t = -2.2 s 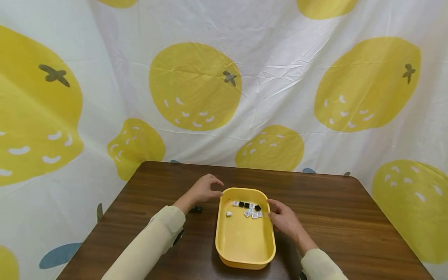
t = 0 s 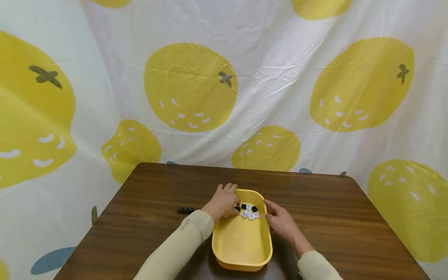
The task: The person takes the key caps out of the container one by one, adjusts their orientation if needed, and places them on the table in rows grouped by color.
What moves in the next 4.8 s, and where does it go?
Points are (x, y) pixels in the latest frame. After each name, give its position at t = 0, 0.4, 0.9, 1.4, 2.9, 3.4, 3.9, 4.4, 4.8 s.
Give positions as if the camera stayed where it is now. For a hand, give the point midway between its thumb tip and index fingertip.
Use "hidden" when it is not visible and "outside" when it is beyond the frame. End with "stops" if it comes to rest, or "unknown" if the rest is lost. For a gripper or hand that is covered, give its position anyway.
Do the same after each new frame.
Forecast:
black key cap: (238, 208) (238, 207) (239, 202) (236, 211) (230, 194) (214, 185) (185, 188) (172, 203) (174, 208)
left hand: (241, 206) (241, 205) (241, 199) (239, 209) (236, 192) (218, 183) (191, 186) (177, 201) (180, 205)

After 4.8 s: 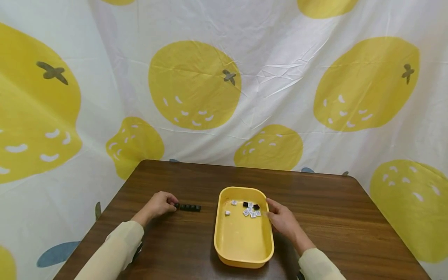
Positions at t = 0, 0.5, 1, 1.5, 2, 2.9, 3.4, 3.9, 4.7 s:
black key cap: (246, 205) (246, 205) (246, 205) (246, 205) (246, 205) (246, 205) (245, 205) (244, 203) (241, 192)
left hand: (182, 202) (183, 203) (184, 201) (199, 186) (232, 186) (248, 199) (249, 202) (247, 201) (246, 190)

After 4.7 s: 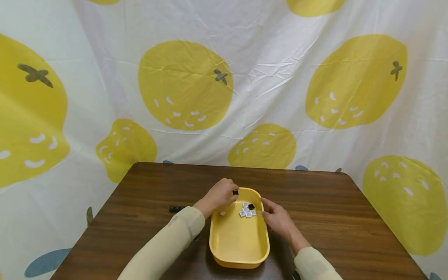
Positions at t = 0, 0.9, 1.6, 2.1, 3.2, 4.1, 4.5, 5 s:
black key cap: (235, 192) (224, 189) (201, 189) (178, 190) (166, 208) stops
left hand: (240, 190) (227, 187) (206, 186) (185, 187) (173, 205) (171, 202) (180, 192) (212, 185)

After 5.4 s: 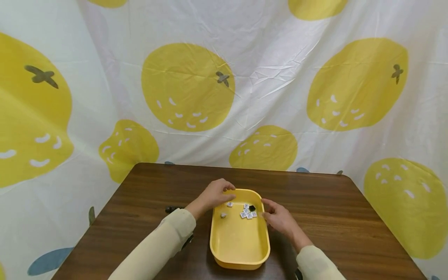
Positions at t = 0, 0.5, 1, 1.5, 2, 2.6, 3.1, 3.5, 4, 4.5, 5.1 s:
black key cap: (252, 208) (252, 208) (252, 208) (252, 211) (250, 210) (249, 210) (247, 208) (242, 204) (234, 199) (223, 191) (206, 188)
left hand: (237, 190) (253, 200) (250, 203) (252, 205) (252, 207) (251, 209) (248, 208) (245, 204) (238, 195) (227, 189) (211, 186)

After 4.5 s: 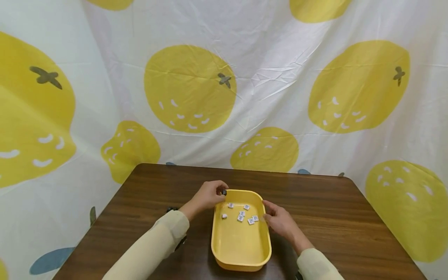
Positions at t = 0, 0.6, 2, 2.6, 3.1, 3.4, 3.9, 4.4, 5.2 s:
black key cap: (224, 192) (208, 189) (162, 205) (164, 208) stops
left hand: (229, 190) (212, 187) (169, 203) (171, 205) (172, 202) (175, 195) (198, 190) (225, 198) (227, 211)

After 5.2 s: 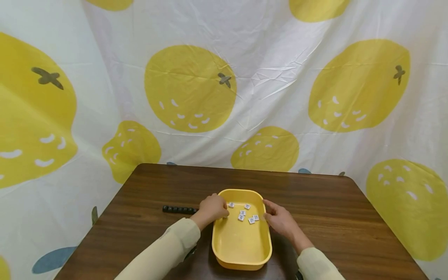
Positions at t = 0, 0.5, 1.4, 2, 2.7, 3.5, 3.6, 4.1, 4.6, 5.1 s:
white key cap: hidden hidden (220, 197) (194, 206) (193, 224) (193, 225) (193, 225) (193, 225) hidden hidden
left hand: (228, 210) (227, 211) (226, 193) (200, 204) (200, 219) (199, 219) (199, 217) (214, 202) (242, 202) (244, 207)

